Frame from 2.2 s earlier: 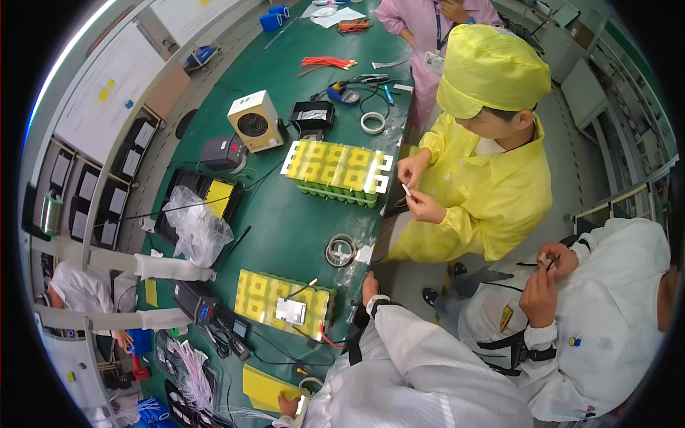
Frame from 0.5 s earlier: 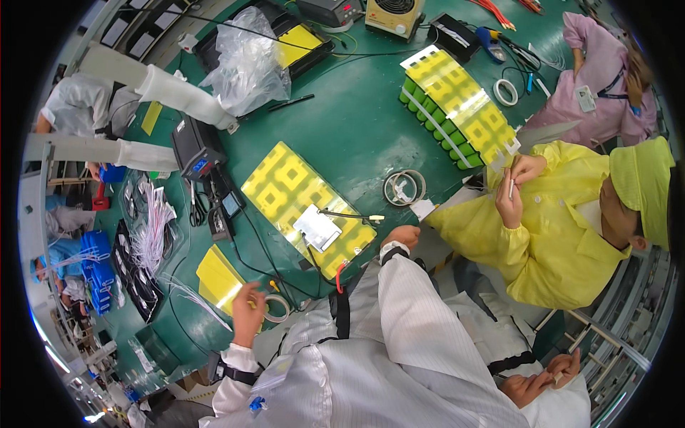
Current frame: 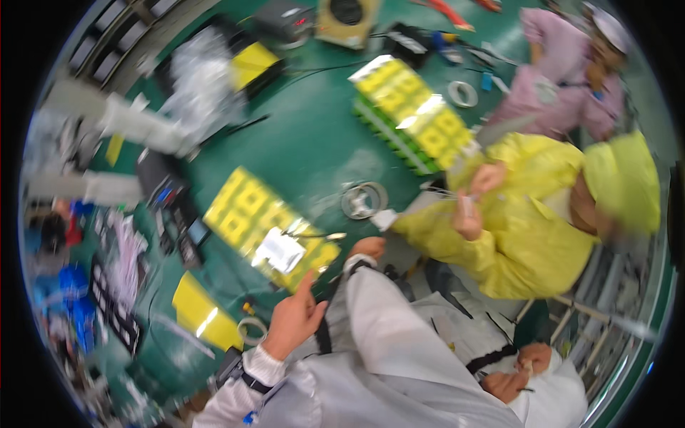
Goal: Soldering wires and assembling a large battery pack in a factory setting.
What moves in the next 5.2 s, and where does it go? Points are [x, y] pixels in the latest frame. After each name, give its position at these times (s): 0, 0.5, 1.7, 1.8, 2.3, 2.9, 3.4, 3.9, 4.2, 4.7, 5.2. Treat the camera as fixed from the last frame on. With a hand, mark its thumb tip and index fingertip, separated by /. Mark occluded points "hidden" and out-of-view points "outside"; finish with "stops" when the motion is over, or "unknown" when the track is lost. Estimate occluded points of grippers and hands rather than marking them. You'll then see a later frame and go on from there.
roll of whitish tape: [252, 331] [252, 331] [252, 331] [252, 331] [252, 331] [259, 345] [229, 304] stops
left hand: [323, 307]/[311, 274] [436, 198]/[436, 164] [409, 279]/[403, 276] [353, 286]/[348, 287] [225, 323]/[207, 313] [253, 346]/[245, 339] [226, 311]/[223, 312] [226, 324]/[208, 319] stops
right hand: [377, 241]/[373, 243] [412, 220]/[412, 216] [379, 238]/[378, 241] [365, 247]/[360, 250] [380, 240]/[374, 241] [375, 236]/[376, 238] [379, 238]/[383, 241] [383, 241]/[370, 239] stops

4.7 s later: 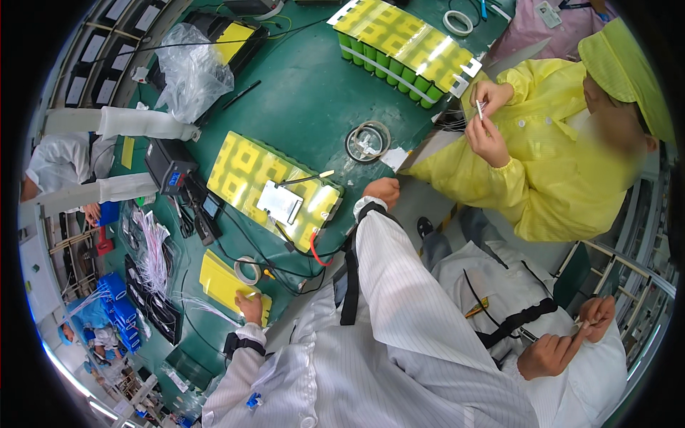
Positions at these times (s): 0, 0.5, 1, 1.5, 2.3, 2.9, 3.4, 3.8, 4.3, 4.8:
left hand: [258, 295]/[236, 290] [258, 294]/[236, 290] [257, 294]/[237, 290] [259, 299]/[237, 294] [269, 311]/[249, 307] [276, 314]/[252, 308] [277, 314]/[253, 308] [277, 314]/[253, 309] [278, 314]/[253, 309] [272, 309]/[248, 305]
right hand: [399, 186]/[384, 187] [400, 186]/[386, 188] [399, 185]/[386, 188] [383, 192]/[382, 191] [340, 196]/[338, 198] [342, 195]/[341, 198] [343, 195]/[343, 198] [345, 196]/[343, 198] [345, 198]/[344, 200] [339, 195]/[336, 199]

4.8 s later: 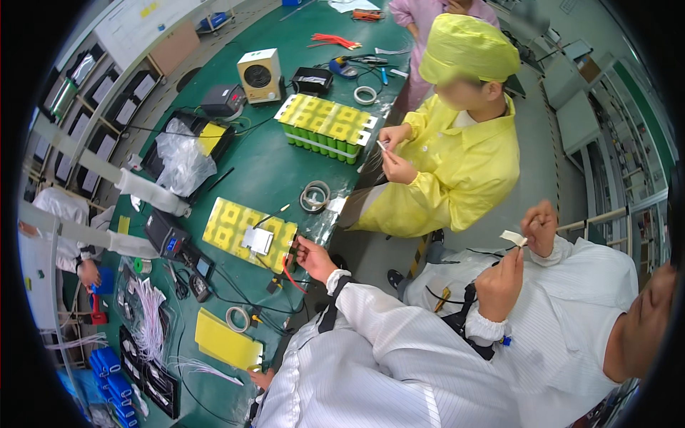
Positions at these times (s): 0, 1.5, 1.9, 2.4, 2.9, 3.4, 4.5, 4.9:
left hand: [268, 371]/[244, 369] [269, 373]/[244, 369] [268, 372]/[243, 370] [270, 373]/[245, 371] [274, 370]/[247, 370] [280, 370]/[252, 372] [237, 337]/[213, 337] [233, 323]/[209, 327]
right hand: [301, 238]/[300, 242] [304, 264]/[303, 241] [304, 266]/[302, 241] [306, 267]/[304, 240] [309, 268]/[307, 240] [370, 287]/[374, 291] [359, 297]/[360, 297] [374, 321]/[376, 321]

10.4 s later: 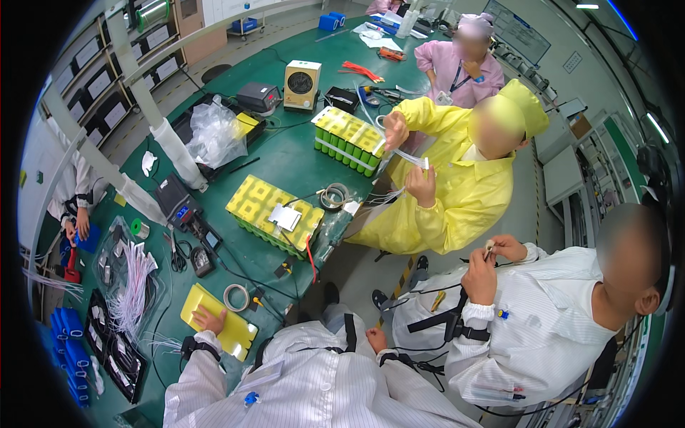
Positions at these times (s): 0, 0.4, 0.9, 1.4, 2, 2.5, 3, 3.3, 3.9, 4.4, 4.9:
right hand: [365, 330]/[367, 331] [361, 331]/[363, 332] [362, 331]/[363, 332] [362, 332]/[363, 332] [362, 330]/[364, 330] [363, 330]/[364, 331] [364, 331]/[366, 332] [364, 329]/[366, 330] [363, 329]/[364, 330] [362, 327]/[363, 329] [351, 305]/[352, 304]

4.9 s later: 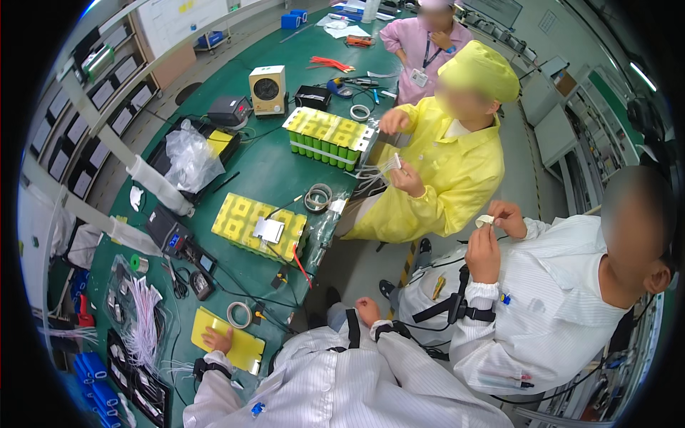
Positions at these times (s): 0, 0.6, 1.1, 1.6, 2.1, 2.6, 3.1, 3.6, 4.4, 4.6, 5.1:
left hand: [231, 331]/[205, 327] [233, 341]/[206, 339] [237, 343]/[214, 343] [237, 344]/[213, 343] [232, 345]/[219, 346] [235, 346]/[217, 349] [237, 344]/[217, 345] [237, 342]/[222, 342] [239, 342]/[212, 348] unknown
right hand: [358, 303]/[358, 302] [326, 265]/[326, 267] [314, 255]/[314, 262] stops

